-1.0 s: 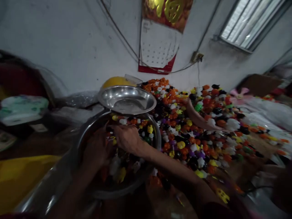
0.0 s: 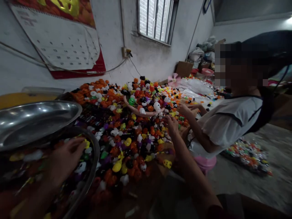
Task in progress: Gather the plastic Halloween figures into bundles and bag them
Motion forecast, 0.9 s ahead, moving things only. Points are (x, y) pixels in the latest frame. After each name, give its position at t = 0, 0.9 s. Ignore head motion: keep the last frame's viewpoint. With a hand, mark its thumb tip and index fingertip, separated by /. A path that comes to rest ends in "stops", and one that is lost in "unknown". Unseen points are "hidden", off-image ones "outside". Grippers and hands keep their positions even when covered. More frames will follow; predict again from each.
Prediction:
right hand: (165, 115)/(166, 118) (160, 106)/(160, 107)

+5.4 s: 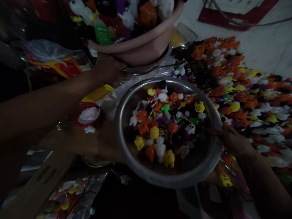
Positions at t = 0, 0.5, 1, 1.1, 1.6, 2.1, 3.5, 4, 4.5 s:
large steel bowl of Halloween figures: (169, 131) (148, 147) (126, 164) stops
empty shallow steel bowl: (145, 67) (146, 74) (147, 81) (148, 77) (148, 74) (146, 94) (142, 66) (133, 57) (133, 65)
pink plastic basin: (136, 40) (137, 48) (139, 56) (138, 53) (136, 51) (144, 78) hidden (197, 56) (187, 37)
batch of plastic Halloween figures: (125, 17) (127, 19) (128, 22) (126, 19) (109, 34) (137, 57) hidden (181, 79) (167, 90)

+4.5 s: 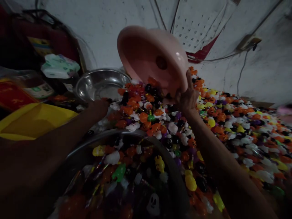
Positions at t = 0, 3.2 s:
empty shallow steel bowl: (103, 86) (201, 77)
pink plastic basin: (154, 62) (233, 92)
left hand: (109, 112)/(106, 107) (175, 93)/(163, 89)
right hand: (176, 90)/(181, 75) (195, 117)/(189, 116)

